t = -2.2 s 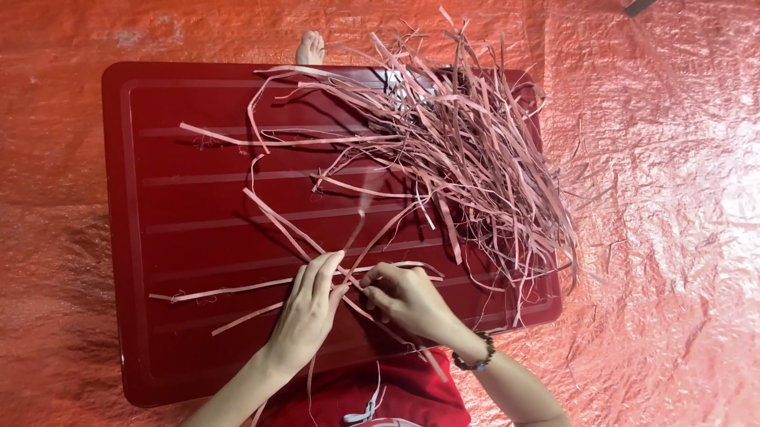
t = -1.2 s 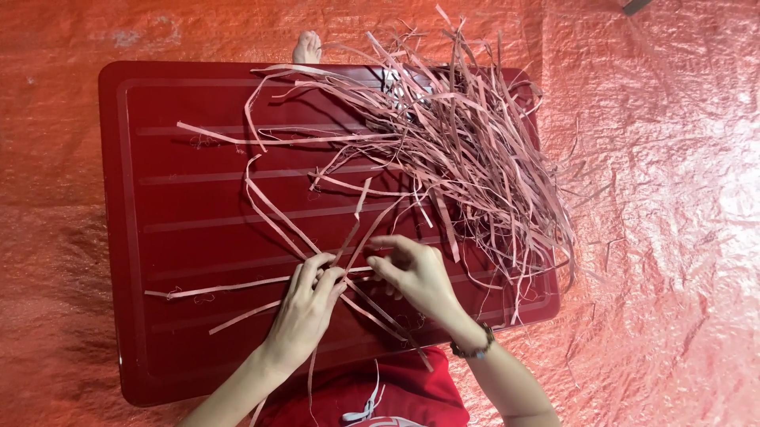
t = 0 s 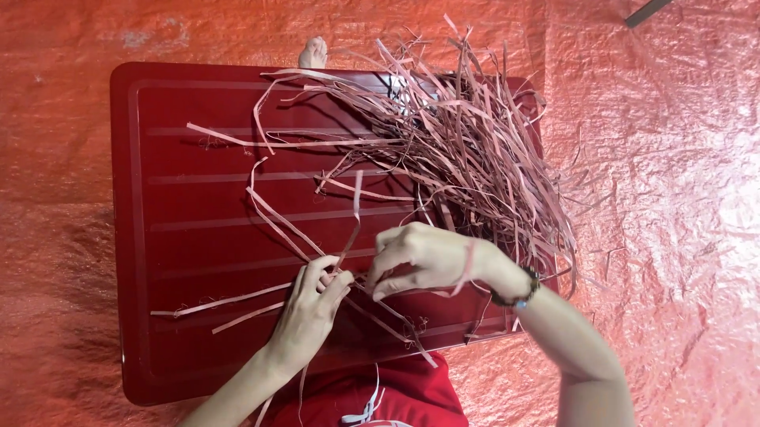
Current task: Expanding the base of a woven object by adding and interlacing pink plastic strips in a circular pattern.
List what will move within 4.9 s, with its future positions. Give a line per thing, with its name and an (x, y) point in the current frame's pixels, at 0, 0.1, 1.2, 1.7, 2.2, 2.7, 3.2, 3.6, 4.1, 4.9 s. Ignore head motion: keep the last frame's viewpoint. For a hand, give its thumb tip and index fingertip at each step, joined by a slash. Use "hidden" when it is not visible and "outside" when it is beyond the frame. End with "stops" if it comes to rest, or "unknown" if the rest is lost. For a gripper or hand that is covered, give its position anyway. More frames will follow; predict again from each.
star-shaped woven base of pink strips: (348, 279) (349, 278) (347, 277) (342, 275) (344, 276) (340, 275) stops
left hand: (345, 290)/(350, 279) (337, 289)/(351, 282) (344, 286)/(346, 268) (345, 283)/(339, 261) (321, 279)/(342, 264) (310, 273)/(336, 264) (319, 274)/(339, 266) (317, 284)/(337, 270) (328, 290)/(327, 268) (327, 286)/(331, 275)
right hand: (378, 300)/(371, 293) (381, 310)/(377, 302) (357, 281)/(354, 269) (342, 304)/(353, 278) (346, 293)/(354, 280) (350, 294)/(351, 280) (349, 296)/(348, 283) (352, 302)/(353, 284) (349, 275)/(334, 266) (350, 283)/(337, 275)

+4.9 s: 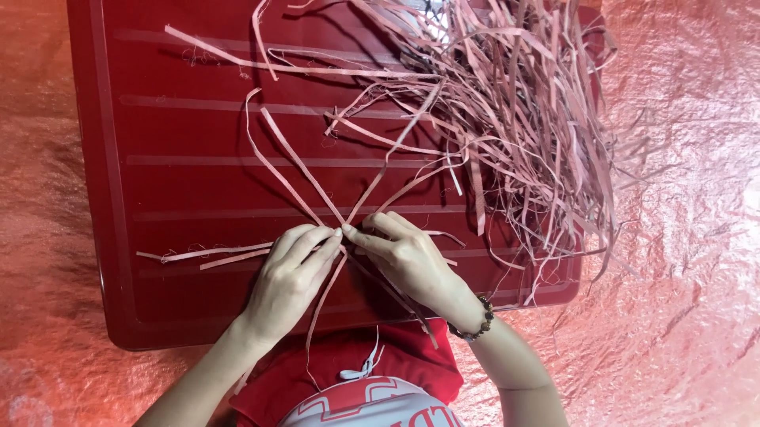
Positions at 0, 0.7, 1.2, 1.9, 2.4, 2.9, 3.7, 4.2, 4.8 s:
thin pink plastic strip: hidden hidden (666, 144) (388, 221) (327, 242) (344, 244) (351, 244) (361, 230) (627, 176)
left hand: (335, 249)/(341, 236) (364, 312)/(353, 241) (363, 313)/(355, 243) (354, 266)/(345, 211) (260, 239)/(270, 216) (238, 256)/(249, 242) (232, 265)/(231, 250) (219, 265)/(221, 251) (253, 258)/(257, 226)
right hand: (362, 246)/(348, 236) (513, 162)/(525, 144) (709, 126)/(707, 125) (401, 246)/(397, 237) (416, 254)/(403, 251) (436, 241)/(433, 234) (449, 239)/(442, 235) (483, 240)/(473, 239) (623, 188)/(631, 183)

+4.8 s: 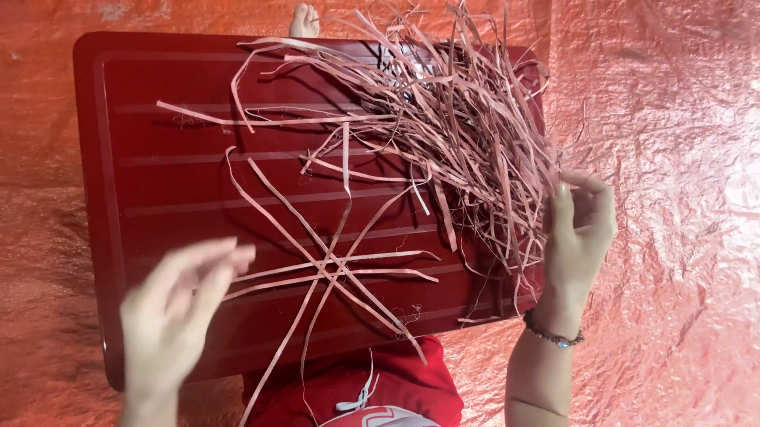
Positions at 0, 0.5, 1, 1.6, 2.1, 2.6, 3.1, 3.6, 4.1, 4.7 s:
thin pink plastic strip: (556, 176) (550, 167) (521, 181) hidden hidden hidden hidden hidden hidden hidden
flat pink plastic strip: hidden (354, 85) (305, 57) (118, 82) (214, 115) (283, 135) (395, 192) (304, 225) (307, 224) (296, 219)
left hand: (228, 274)/(230, 247) (346, 102)/(357, 85) (294, 58)/(296, 69) (56, 141)/(65, 129) (188, 183)/(199, 139) (235, 217)/(243, 177) (288, 257)/(292, 224) (306, 273)/(296, 260) (315, 278)/(305, 261) (317, 280)/(304, 268)
right hand: (556, 187)/(560, 181) (560, 183)/(547, 175) (519, 181)/(520, 184) (518, 186)/(523, 189) (489, 204)/(502, 184) (433, 216)/(429, 197) (393, 218)/(378, 185) (317, 234)/(321, 236) (315, 229)/(321, 233) (296, 233)/(314, 227)

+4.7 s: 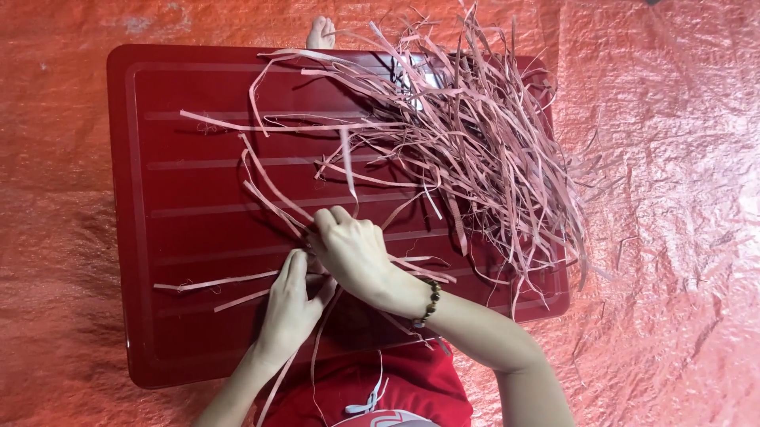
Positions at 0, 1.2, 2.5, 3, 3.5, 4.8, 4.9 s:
flat pink plastic strip: (311, 222) (372, 264) (366, 225) (385, 237) (383, 248) (356, 242) (353, 242)
left hand: (331, 281)/(318, 269) (326, 269)/(330, 257) (327, 275)/(316, 240) stops
right hand: (312, 235)/(329, 230) (444, 266)/(433, 273) (388, 218)/(385, 216) (436, 221)/(424, 228) (426, 245)/(415, 256) (404, 241)/(393, 231) (399, 243)/(392, 235)

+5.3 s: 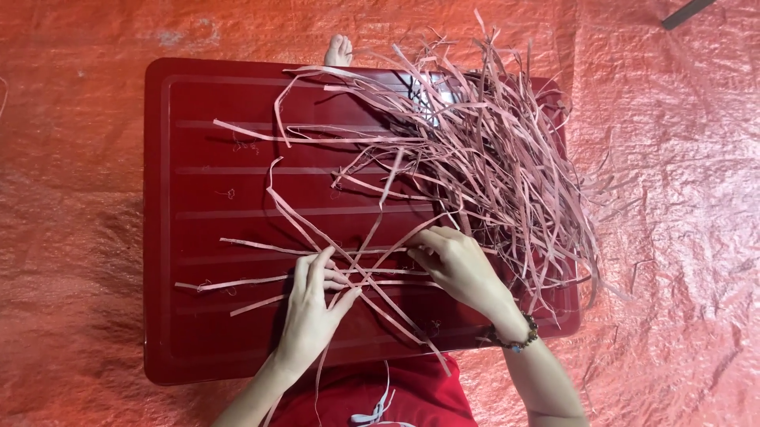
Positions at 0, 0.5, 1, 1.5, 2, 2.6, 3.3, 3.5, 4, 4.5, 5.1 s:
left hand: (357, 290)/(335, 250) (355, 290)/(343, 249) (362, 286)/(345, 248) (356, 279)/(346, 252) (356, 282)/(349, 253) (354, 282)/(349, 256) (352, 282)/(349, 256) (345, 282)/(349, 256) (342, 285)/(352, 258) (360, 290)/(354, 260) (361, 286)/(353, 258)
right hand: (410, 252)/(408, 242) (414, 256)/(406, 243) (395, 276)/(387, 246) (377, 272)/(374, 250) (377, 269)/(373, 248) (377, 272)/(368, 253) (379, 271)/(365, 257) (378, 274)/(366, 257) (371, 280)/(367, 260) (373, 280)/(366, 258) (371, 272)/(367, 261)

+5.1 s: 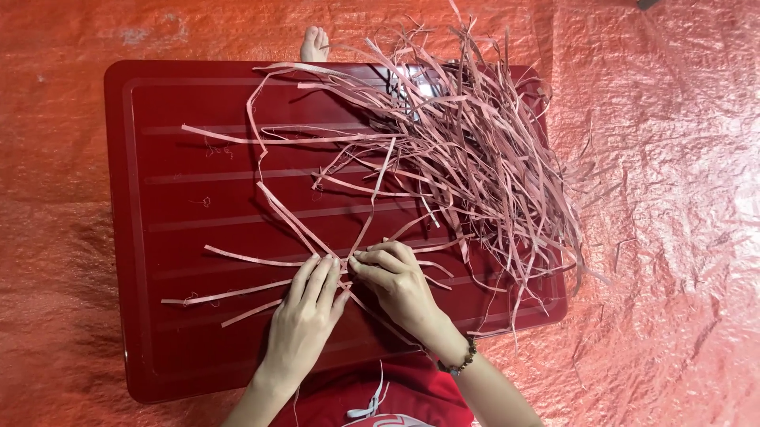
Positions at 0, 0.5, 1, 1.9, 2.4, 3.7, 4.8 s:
star-shaped woven base of pink strips: (344, 273) (344, 271) (344, 271) (341, 270) (342, 274) (351, 271) (324, 258)
flat pink plastic strip: (341, 260) (339, 259) (339, 260) (337, 260) (337, 260) (332, 261) (302, 260)
left hand: (346, 289)/(336, 262) (344, 288)/(336, 262) (342, 292)/(332, 261) (336, 293)/(332, 261) (349, 312)/(336, 268) (340, 308)/(362, 265) (338, 293)/(336, 247)
right hand: (356, 275)/(351, 264) (356, 270)/(348, 263) (358, 278)/(351, 264) (359, 277)/(351, 267) (363, 282)/(351, 261) (366, 298)/(361, 281) (348, 134)/(356, 133)

